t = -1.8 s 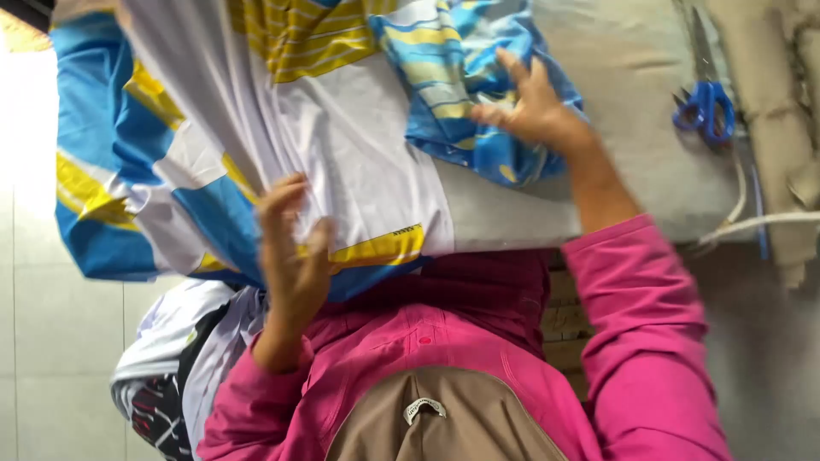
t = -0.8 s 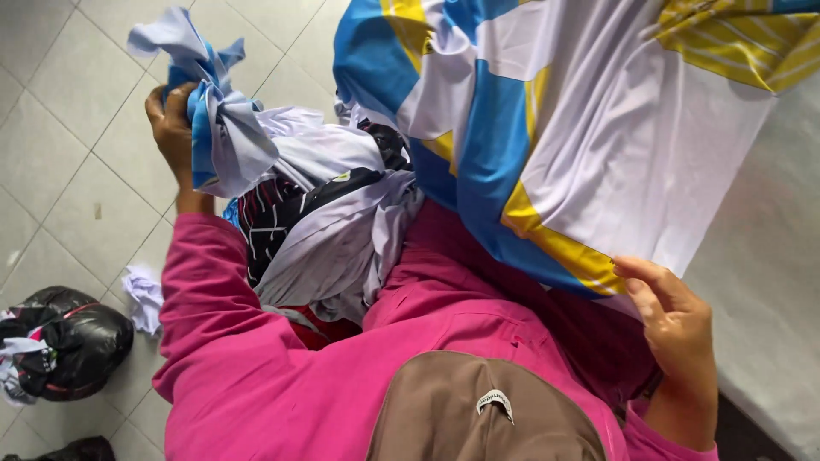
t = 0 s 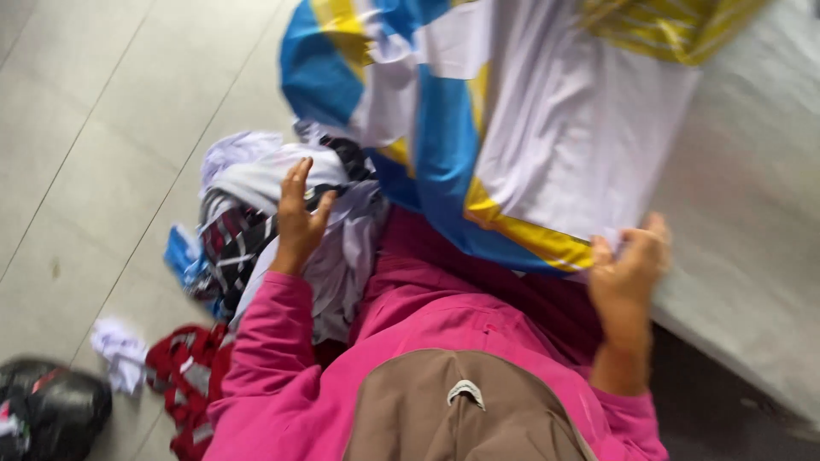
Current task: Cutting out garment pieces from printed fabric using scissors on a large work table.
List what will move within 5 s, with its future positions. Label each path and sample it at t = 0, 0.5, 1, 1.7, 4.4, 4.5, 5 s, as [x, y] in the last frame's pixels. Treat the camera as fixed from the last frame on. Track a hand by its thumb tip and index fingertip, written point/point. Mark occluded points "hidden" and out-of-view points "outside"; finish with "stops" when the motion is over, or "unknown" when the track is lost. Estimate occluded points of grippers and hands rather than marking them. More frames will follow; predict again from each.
large white, blue and yellow printed fabric: [493, 122] [461, 100] [568, 99] [499, 65] [573, 103] [556, 93] [560, 95]
left hand: [325, 189]/[304, 161] [391, 162]/[374, 162] [480, 165]/[468, 141] [509, 263]/[517, 254] outside [412, 16]/outside [460, 2]/outside
right hand: [599, 242]/[628, 233] [583, 317]/[576, 306] outside [549, 352]/[533, 337] outside outside [810, 181]/outside

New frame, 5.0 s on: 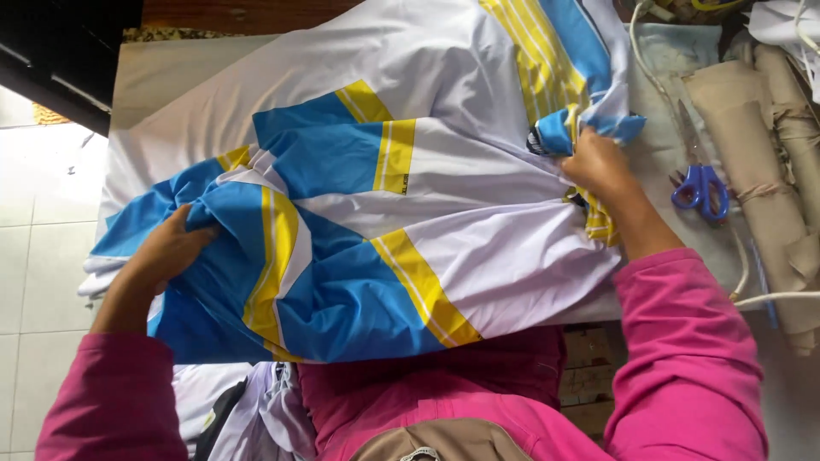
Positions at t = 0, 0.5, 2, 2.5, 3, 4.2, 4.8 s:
large white, blue and yellow printed fabric: [372, 192] [375, 90] [381, 175] [387, 171] [387, 183] stops
blue-handled scissors: [697, 166] [697, 166] [697, 166] [697, 166] [697, 166] [649, 277] [628, 263]
left hand: [215, 223]/[209, 205] [193, 112]/[140, 85] [145, 315]/[130, 302] [331, 206]/[322, 178] [221, 249]/[181, 230] [352, 276]/[336, 248] [418, 286]/[405, 248]

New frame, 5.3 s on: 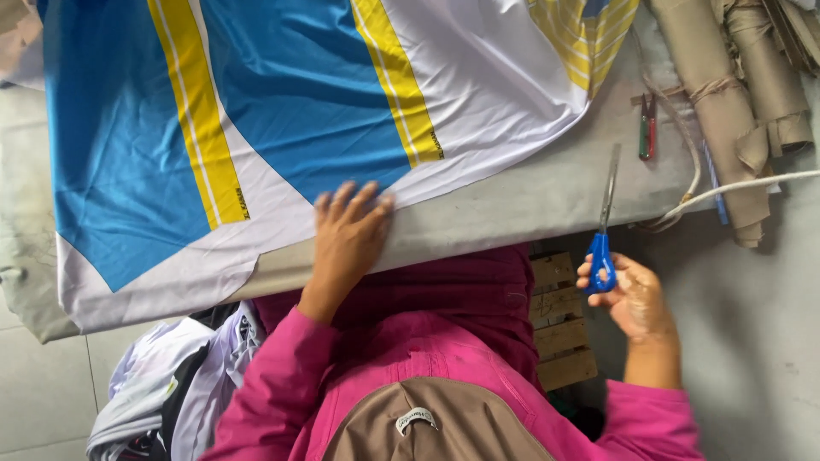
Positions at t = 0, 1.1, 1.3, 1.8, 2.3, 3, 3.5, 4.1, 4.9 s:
large white, blue and yellow printed fabric: [314, 109] [336, 117] [337, 130] [346, 117] [333, 71] [345, 58] [330, 66] [340, 99] [323, 153]
blue-handled scissors: [602, 234] [597, 113] [596, 124] [599, 32] outside outside [600, 19] [606, 188] [491, 284]
left hand: [387, 214]/[394, 195] [61, 243]/[49, 253] [73, 261]/[49, 265] [312, 75]/[298, 51] outside outside [460, 41]/[459, 32] [487, 101]/[490, 87] [412, 197]/[407, 163]
right hand: [607, 267]/[591, 256] [586, 150]/[601, 146] [588, 159]/[594, 160] [548, 71]/[570, 63] outside outside [577, 118]/[569, 107] [572, 247]/[560, 231] [510, 313]/[490, 332]

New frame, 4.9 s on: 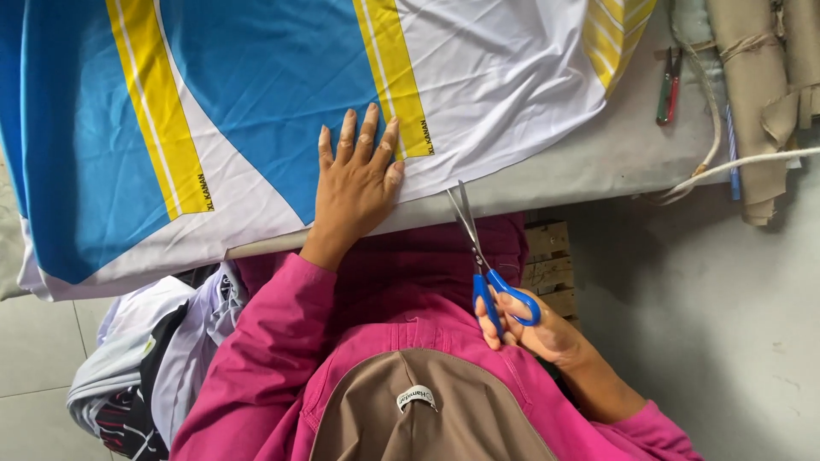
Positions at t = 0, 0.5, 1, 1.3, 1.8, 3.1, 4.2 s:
blue-handled scissors: [480, 262] [461, 245] [461, 240] [461, 238] [462, 238] [456, 238] [454, 228]
left hand: [399, 162]/[395, 122] [396, 164]/[393, 124] [347, 455]/[466, 455] [389, 423]/[475, 421] [414, 400]/[455, 398] [411, 165]/[401, 121] [422, 173]/[401, 121]
right hand: [500, 292]/[478, 309] [464, 272]/[453, 287] [463, 269]/[453, 283] [465, 267]/[455, 281] [465, 268]/[456, 280] [455, 267]/[452, 282] [452, 257]/[453, 275]

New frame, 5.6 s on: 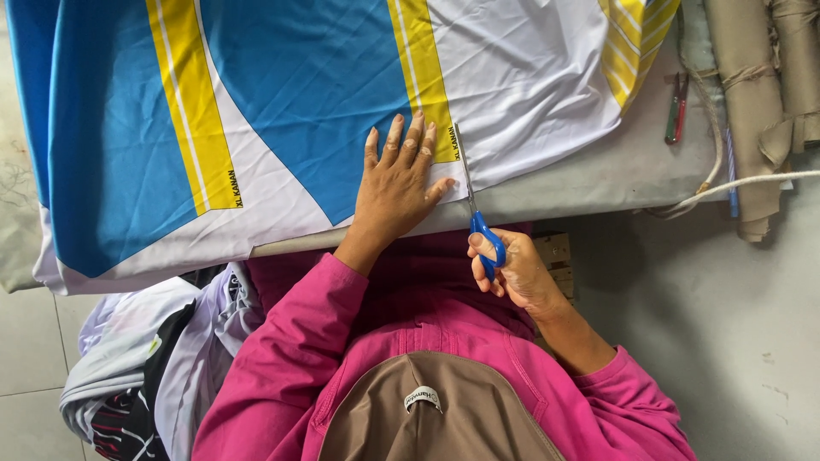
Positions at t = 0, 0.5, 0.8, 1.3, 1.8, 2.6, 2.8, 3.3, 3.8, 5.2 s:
blue-handled scissors: [473, 209] [471, 190] [470, 189] [468, 178] [468, 168] [463, 148] [463, 149] [461, 133] [457, 118] [455, 91]
left hand: [452, 181]/[433, 126] [453, 181]/[433, 127] [452, 181]/[433, 127] [452, 181]/[444, 134] stops
right hand: [472, 231]/[470, 252] [473, 210]/[468, 235] [472, 209]/[468, 234] [471, 198]/[465, 224] [470, 184]/[462, 214] [465, 165]/[457, 195] [460, 168]/[458, 196] [458, 149]/[456, 180] [457, 129]/[452, 162] [451, 99]/[446, 135]

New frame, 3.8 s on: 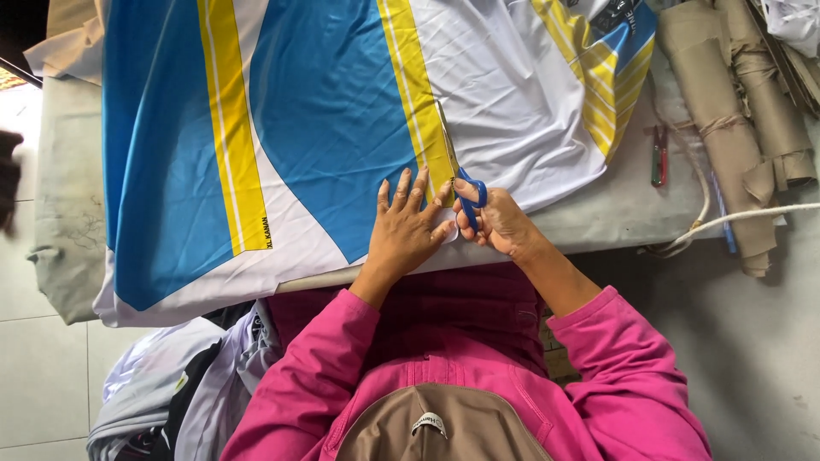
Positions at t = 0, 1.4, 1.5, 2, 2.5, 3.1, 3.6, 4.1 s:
large white, blue and yellow printed fabric: [359, 134] [359, 134] [359, 134] [359, 134] [359, 134] [359, 134] [365, 134] [381, 148]
blue-handled scissors: [456, 169] [453, 147] [453, 147] [448, 132] [447, 128] [486, 167] [542, 148] [593, 187]
left hand: [452, 224]/[449, 185] [455, 224]/[446, 184] [454, 224]/[445, 184] [454, 224]/[445, 184] [454, 223]/[445, 184] [425, 240]/[422, 206] [343, 251]/[342, 249] [357, 306]/[352, 307]
right hand: [456, 178]/[454, 206] [450, 154]/[448, 184] [449, 155]/[448, 183] [447, 141]/[445, 170] [447, 134]/[445, 164] [475, 175]/[480, 185] [557, 184]/[567, 168] [594, 225]/[604, 212]

